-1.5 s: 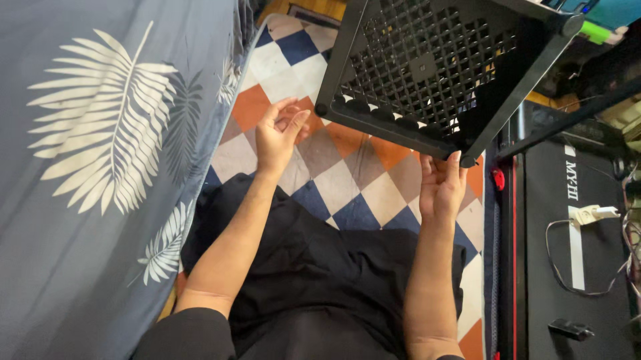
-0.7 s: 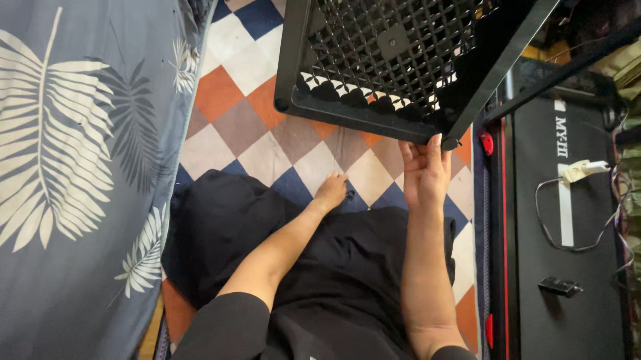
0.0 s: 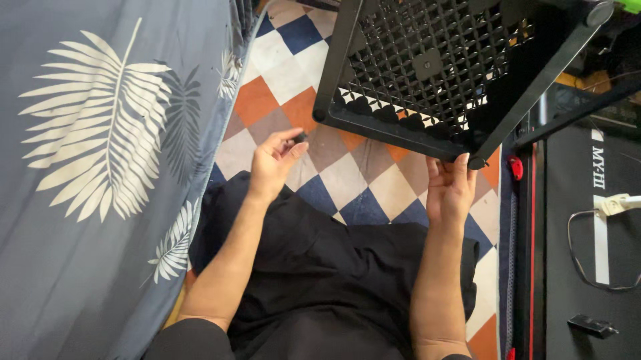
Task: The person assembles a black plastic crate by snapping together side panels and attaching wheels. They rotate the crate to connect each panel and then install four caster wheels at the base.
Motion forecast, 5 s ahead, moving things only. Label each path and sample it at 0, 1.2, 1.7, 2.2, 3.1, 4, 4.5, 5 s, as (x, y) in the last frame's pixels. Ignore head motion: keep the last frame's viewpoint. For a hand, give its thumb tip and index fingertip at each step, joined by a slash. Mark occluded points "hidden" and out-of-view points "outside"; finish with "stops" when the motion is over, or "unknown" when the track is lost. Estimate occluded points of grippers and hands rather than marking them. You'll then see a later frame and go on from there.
black plastic tiered crate cart: (436, 68) (437, 67) (430, 67) (430, 69) (462, 44) (436, 100) (429, 91) (431, 85)
small black plastic fitting: (299, 138) (307, 112) (304, 110) (304, 112) hidden hidden hidden hidden
left hand: (303, 148)/(301, 134) (321, 115)/(317, 93) (317, 110)/(317, 90) (308, 109)/(311, 86) (365, 87)/(330, 23) (337, 93)/(332, 62) (317, 21)/(330, 14) (339, 5)/(353, 4)
right hand: (467, 156)/(467, 141) (466, 158)/(464, 144) (463, 155)/(463, 141) (464, 157)/(461, 142) (552, 129)/(541, 125) (596, 165)/(607, 141) (438, 187)/(462, 178) (449, 161)/(471, 155)

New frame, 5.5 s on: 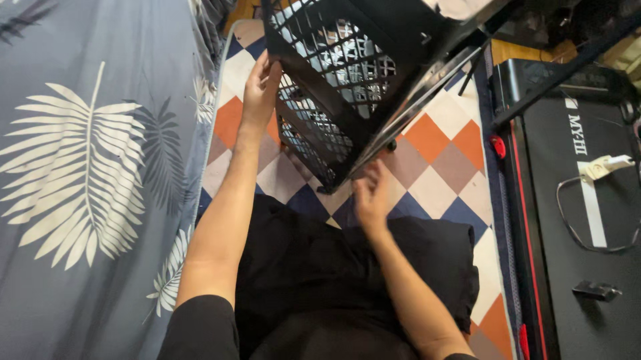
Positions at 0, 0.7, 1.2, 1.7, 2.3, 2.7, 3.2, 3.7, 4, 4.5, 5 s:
black plastic tiered crate cart: (356, 75) (364, 81) (371, 71) (357, 65) (375, 51) (370, 64) (369, 72) (365, 79) (367, 81) (365, 90) (370, 103)
left hand: (279, 69)/(278, 57) (295, 127)/(290, 112) (358, 162)/(347, 148) (267, 87)/(252, 76) (276, 103)/(267, 99) (285, 119)/(272, 117) (265, 93)/(257, 72) (279, 59)/(274, 38) (290, 121)/(275, 96) (299, 142)/(291, 128) (302, 128)/(296, 125)
right hand: (363, 176)/(383, 158) (380, 168)/(394, 152) (399, 144)/(420, 129) (352, 172)/(389, 150) (375, 165)/(390, 146) (387, 154)/(394, 145) (416, 144)/(440, 119) (449, 106)/(461, 84) (403, 153)/(423, 133) (407, 153)/(411, 147) (433, 140)/(431, 142)

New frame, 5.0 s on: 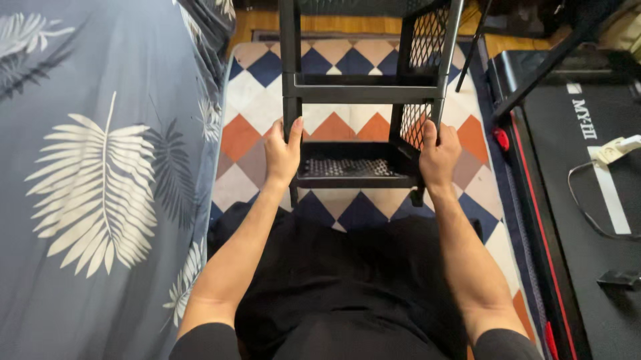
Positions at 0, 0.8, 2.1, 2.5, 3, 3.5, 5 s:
black plastic tiered crate cart: (361, 90) (347, 88) (346, 100) (346, 101) (345, 102) (340, 110) (340, 110)
left hand: (299, 121)/(295, 120) (296, 95)/(294, 116) (388, 153)/(388, 130) (388, 153)/(388, 130) (383, 155)/(382, 133) (292, 161)/(284, 162) (278, 184)/(280, 183)
right hand: (428, 121)/(428, 124) (403, 91)/(407, 109) (403, 149)/(403, 162) (402, 148)/(403, 160) (413, 154)/(397, 159) (408, 184)/(396, 188) (388, 184)/(393, 178)

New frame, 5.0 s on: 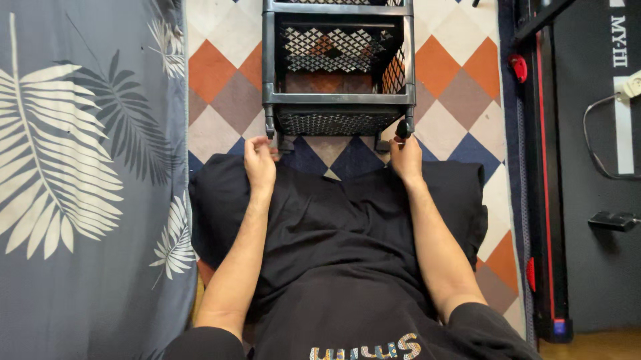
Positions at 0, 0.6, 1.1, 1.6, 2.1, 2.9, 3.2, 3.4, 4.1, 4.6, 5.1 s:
black plastic tiered crate cart: (339, 54) (339, 54) (339, 54) (339, 54) (339, 54) (339, 54) (340, 49) (342, 51) (371, 53) (335, 49) (342, 46)
left hand: (263, 141)/(265, 139) (271, 130)/(271, 127) (292, 134)/(273, 127) (279, 132)/(277, 131) (280, 130)/(271, 122) (287, 135)/(266, 118) (279, 102)/(263, 88) (283, 90)/(268, 85) (280, 133)/(291, 128) (289, 141)/(290, 137) (284, 72)/(262, 41)
right hand: (392, 139)/(398, 131) (411, 134)/(413, 129) (410, 132)/(404, 131) (421, 134)/(403, 129) (421, 133)/(401, 129) (397, 140)/(414, 126) (382, 141)/(398, 123) (381, 137)/(387, 131) (396, 102)/(406, 78) (321, 129)/(328, 107) (454, 83)/(445, 72)

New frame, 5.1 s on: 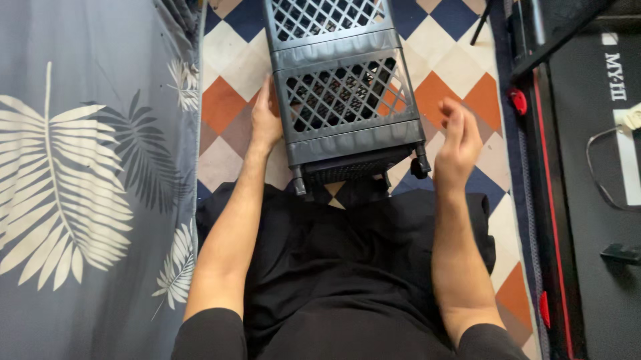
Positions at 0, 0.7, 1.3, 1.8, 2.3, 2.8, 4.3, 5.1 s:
black plastic tiered crate cart: (343, 80) (341, 94) (341, 101) (341, 101) (341, 101) (341, 101) (369, 79) (353, 89)
left hand: (288, 103)/(267, 75) (284, 106)/(272, 85) (296, 194)/(289, 189) (294, 192)/(293, 188) (289, 192)/(288, 186) (291, 172)/(280, 166) (286, 125)/(294, 125) (285, 181)/(283, 181)
right hand: (448, 115)/(439, 105) (427, 131)/(415, 122) (426, 173)/(418, 171) (427, 175)/(412, 169) (416, 176)/(411, 169) (401, 185)/(423, 170) (344, 164)/(318, 126) (375, 171)/(376, 152)

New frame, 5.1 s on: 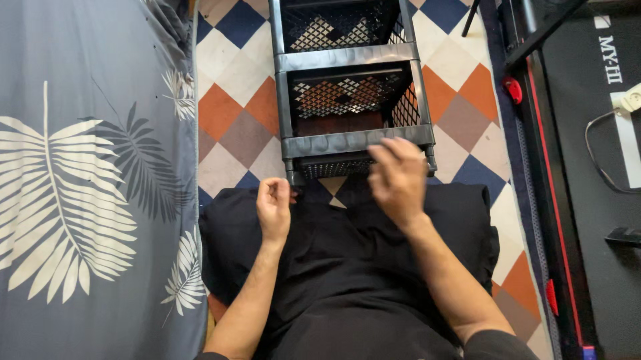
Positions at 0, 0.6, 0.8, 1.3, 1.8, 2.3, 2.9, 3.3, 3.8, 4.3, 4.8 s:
black plastic tiered crate cart: (351, 80) (351, 80) (351, 80) (351, 80) (351, 80) (351, 80) (351, 80) (345, 57) (351, 55) (360, 61) (356, 58)
left hand: (287, 183)/(284, 182) (292, 186)/(281, 170) (299, 188)/(283, 168) (283, 184)/(288, 185) (280, 184)/(275, 180) (306, 186)/(296, 173) (272, 136)/(268, 120) (261, 28)/(269, 31) (273, 38)/(267, 12) (284, 103)/(254, 37) (282, 133)/(269, 101)
right hand: (378, 167)/(378, 148) (429, 167)/(433, 158) (427, 169)/(432, 157) (439, 164)/(432, 163) (439, 163)/(430, 163) (404, 175)/(419, 156) (445, 118)/(445, 107) (422, 22)/(399, 44) (422, 35)/(424, 12) (432, 87)/(456, 39) (409, 134)/(434, 95)

